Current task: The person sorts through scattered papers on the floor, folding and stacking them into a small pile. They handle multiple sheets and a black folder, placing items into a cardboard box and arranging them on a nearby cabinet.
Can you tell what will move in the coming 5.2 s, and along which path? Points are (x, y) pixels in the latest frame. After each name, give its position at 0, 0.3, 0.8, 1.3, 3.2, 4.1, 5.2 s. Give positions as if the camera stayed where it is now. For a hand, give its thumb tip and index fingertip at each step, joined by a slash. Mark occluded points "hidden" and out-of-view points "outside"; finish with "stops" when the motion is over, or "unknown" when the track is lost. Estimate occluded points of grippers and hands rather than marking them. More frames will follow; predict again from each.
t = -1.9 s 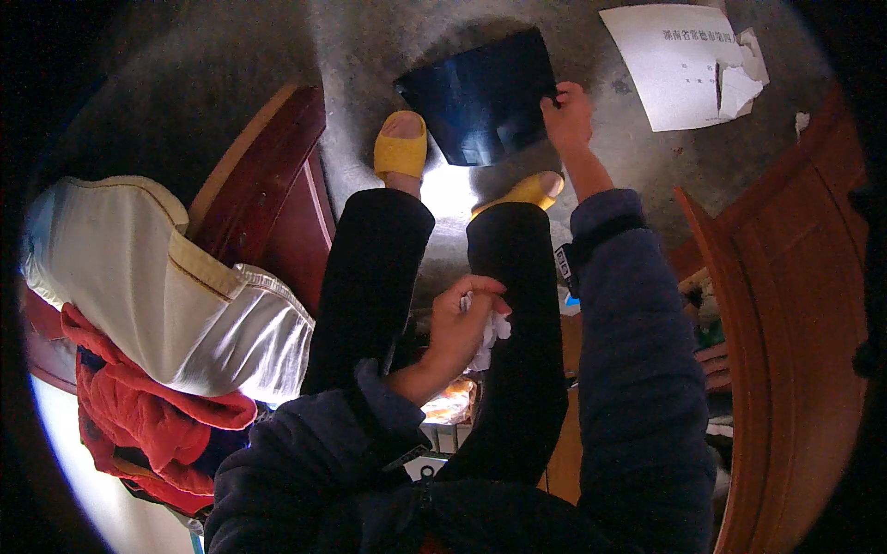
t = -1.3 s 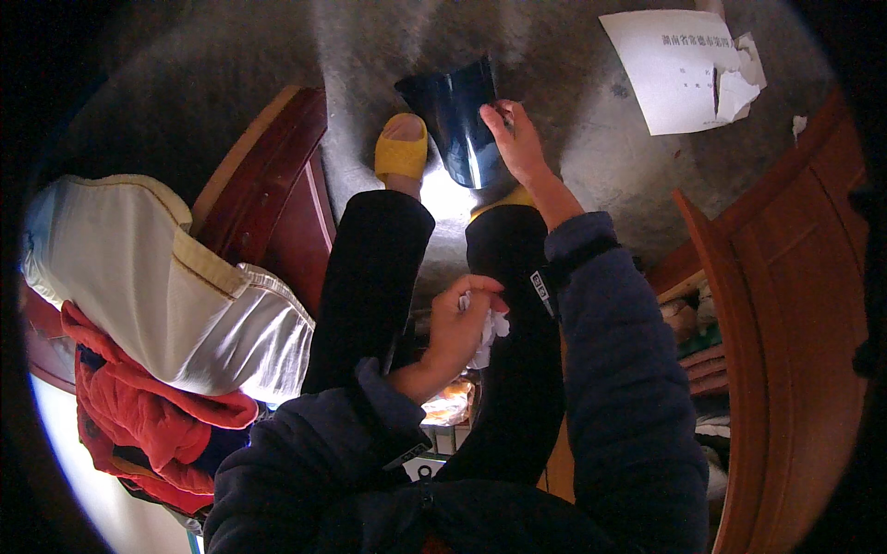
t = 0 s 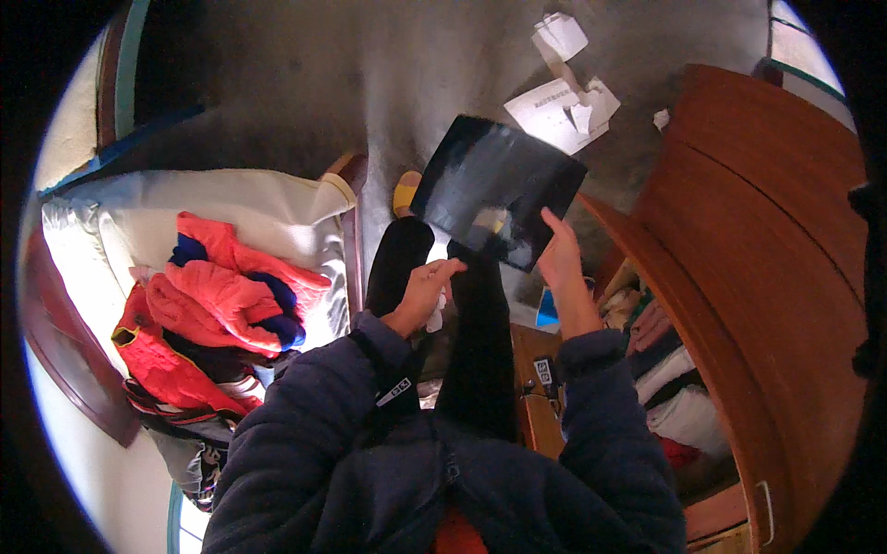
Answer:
black glossy film sheet: (496, 190) (484, 225) (478, 233) (573, 202) (615, 202) (555, 74) (581, 102)
large torn white paper envelope: (560, 108) (560, 108) (560, 108) (560, 108) (560, 108) (559, 143) (531, 136)
crumpled white paper wad: (437, 312) (431, 320) (401, 323) (447, 280) (570, 212) (543, 74) (569, 100)
left hand: (452, 261)/(455, 280) (451, 266)/(438, 292) (429, 277)/(429, 278) (501, 235)/(492, 234) (602, 201)/(584, 201) (551, 75)/(546, 71) (576, 104)/(572, 97)
right hand: (548, 209)/(544, 203) (546, 259)/(540, 247) (553, 284)/(542, 275) (646, 265)/(634, 252) (596, 241)/(608, 221) (575, 163)/(564, 177) (534, 174)/(533, 171)

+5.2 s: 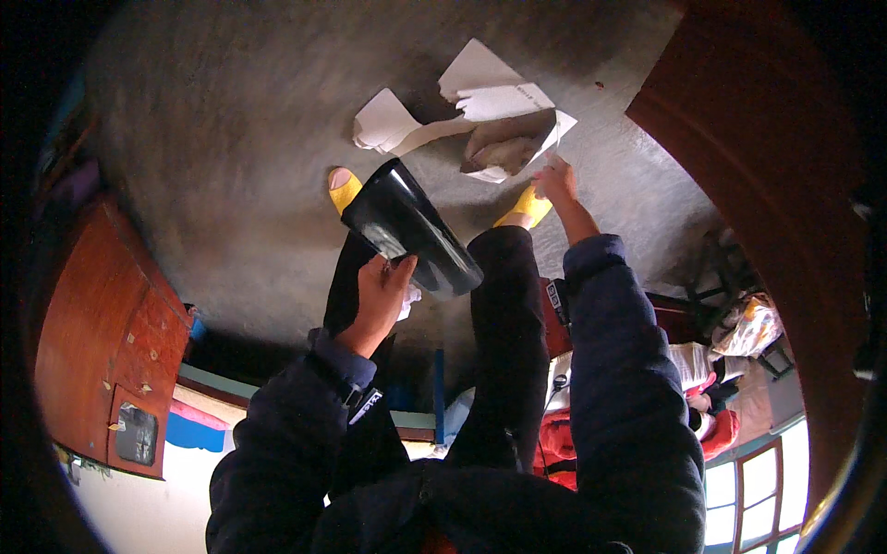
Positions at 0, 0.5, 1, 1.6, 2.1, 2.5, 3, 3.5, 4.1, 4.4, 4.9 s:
black glossy film sheet: (409, 230) (389, 237) (412, 238) (358, 358) (362, 374) (345, 388) (353, 439) (317, 495) (333, 486) (317, 493) (364, 501)
large torn white paper envelope: (496, 122) (493, 124) (488, 178) (455, 306) (422, 384) (397, 403) (227, 364) (251, 276) (289, 239) (314, 243) (364, 313)
crumpled white paper wad: (407, 298) (393, 299) hidden hidden hidden hidden (331, 486) (290, 512) hidden hidden hidden
left hand: (413, 260)/(404, 274) (396, 266)/(392, 274) (414, 280)/(406, 290) (385, 417)/(373, 396) (368, 420)/(352, 407) (369, 436)/(360, 406) (342, 485)/(339, 440) (251, 477)/(224, 474) (245, 466)/(253, 476) (242, 474)/(251, 489) (305, 496)/(321, 508)
right hand: (543, 167)/(542, 151) (523, 144)/(531, 151) (523, 225)/(532, 190) (497, 341)/(497, 304) (452, 405)/(451, 351) (443, 423)/(429, 369) (446, 384)/(426, 349) (476, 318)/(467, 287) (511, 306)/(496, 276) (498, 333)/(494, 282) (499, 352)/(492, 291)

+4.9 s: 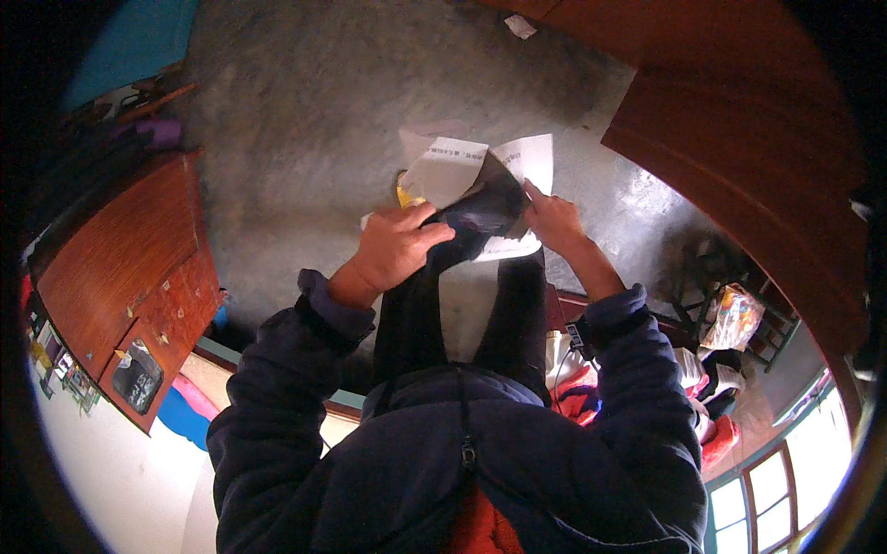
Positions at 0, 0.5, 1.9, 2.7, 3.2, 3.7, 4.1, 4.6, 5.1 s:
black glossy film sheet: (478, 215) (479, 227) (454, 209) (468, 231) (481, 237) (486, 231) (490, 227) (486, 211) (505, 240)
large torn white paper envelope: (474, 169) (454, 185) (437, 157) (437, 155) (428, 151) (465, 178) (454, 167) (454, 152) (482, 151)
left hand: (431, 235)/(444, 234) (446, 226)/(464, 222) (441, 224)/(448, 199) (420, 213)/(438, 214) (444, 213)/(453, 201) (460, 233)/(454, 210) (449, 228)/(463, 213) (462, 233)/(456, 219) (469, 260)/(460, 243)
right hand: (529, 212)/(525, 183) (510, 228)/(500, 193) (513, 220)/(506, 201) (516, 223)/(510, 217) (498, 225)/(494, 204) (486, 223)/(493, 203) (485, 219)/(497, 210) (479, 235)/(490, 238) (508, 295)/(514, 293)

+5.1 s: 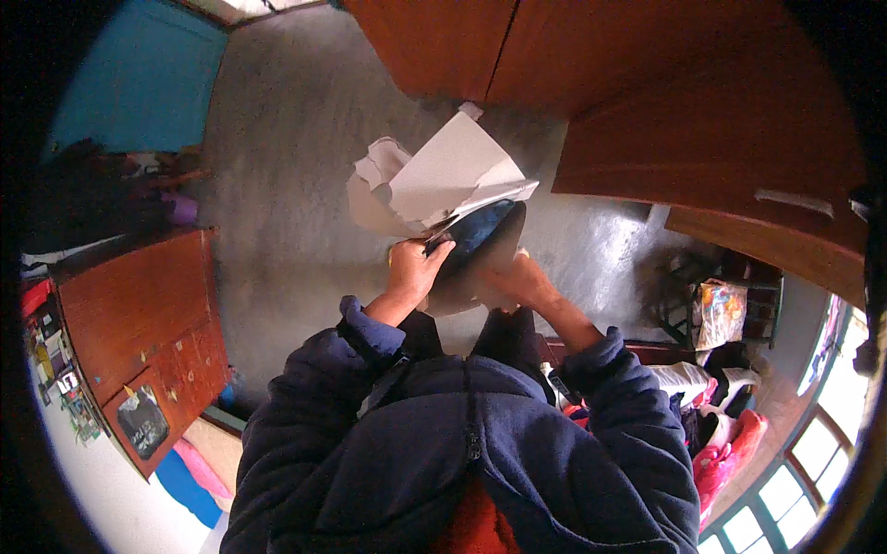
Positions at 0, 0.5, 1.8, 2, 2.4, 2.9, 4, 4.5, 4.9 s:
black glossy film sheet: (474, 233) (499, 239) hidden hidden hidden (507, 256) hidden (484, 190) (502, 199)
large torn white paper envelope: (450, 176) (483, 177) (525, 234) (538, 258) (520, 263) (553, 178) (500, 156) (494, 147) (508, 131)
left hand: (451, 246)/(445, 238) (482, 274)/(467, 264) (474, 281)/(484, 270) (483, 291)/(490, 280) (478, 302)/(499, 286) (454, 263)/(448, 257) (488, 206)/(506, 195) (490, 208)/(491, 194) (450, 183)/(446, 169)
right hand: (484, 272)/(490, 279) (490, 290)/(485, 277) (599, 249)/(593, 255) (580, 192)/(551, 197) (540, 149)/(491, 175) (632, 159)/(624, 142) (539, 214)/(546, 171) (541, 225)/(541, 180) (591, 168)/(574, 168)

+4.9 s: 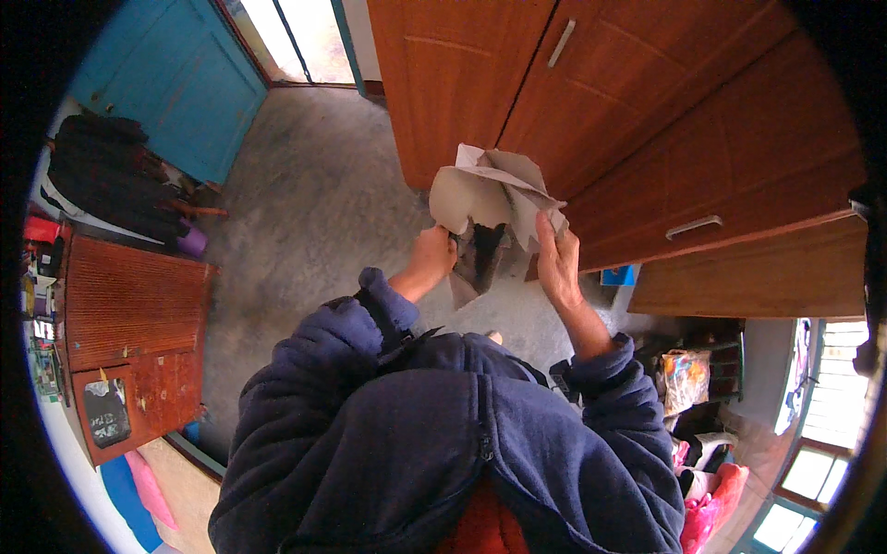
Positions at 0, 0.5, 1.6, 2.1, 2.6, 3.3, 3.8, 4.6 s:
black glossy film sheet: (485, 249) (481, 235) hidden hidden hidden hidden (153, 382) (181, 404)
large torn white paper envelope: (492, 205) (480, 186) (474, 207) (350, 273) (223, 343) (162, 351) (170, 405) (187, 404)
left hand: (450, 241)/(448, 232) (451, 230)/(447, 223) (437, 217)/(447, 203) (345, 309)/(333, 281) (231, 381)/(227, 351) (187, 362)/(183, 366) (176, 410)/(177, 416) (188, 406)/(198, 412)
right hand: (539, 221)/(531, 224) (519, 199)/(508, 203) (492, 251)/(487, 229) (367, 324)/(354, 300) (253, 379)/(257, 374) (164, 351)/(169, 356) (82, 351)/(88, 343) (51, 322)/(43, 301)

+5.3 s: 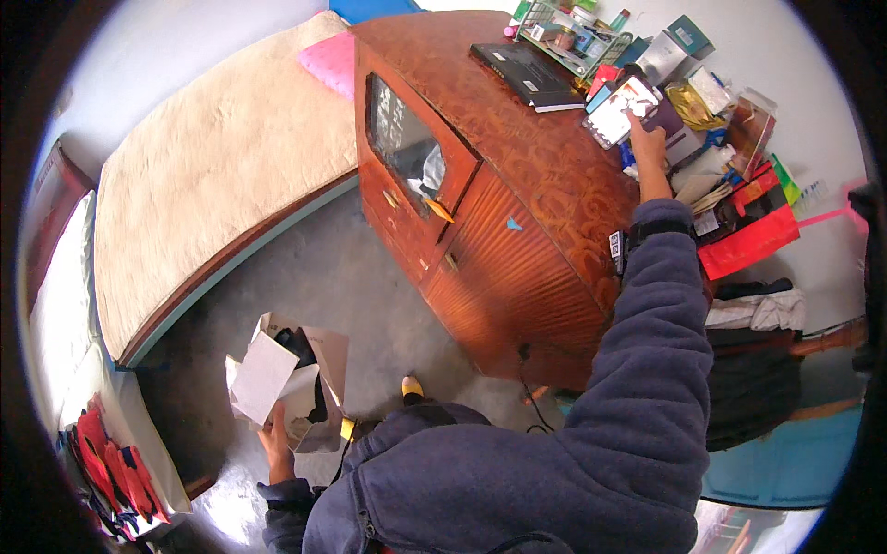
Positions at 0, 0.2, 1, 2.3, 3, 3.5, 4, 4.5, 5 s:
right hand: (628, 111)/(660, 129) (628, 116)/(658, 132) (608, 127)/(640, 133) (624, 116)/(632, 133) (619, 124)/(639, 135) (618, 132)/(640, 141) (609, 135)/(630, 141) (605, 127)/(631, 137) (610, 122)/(635, 138)

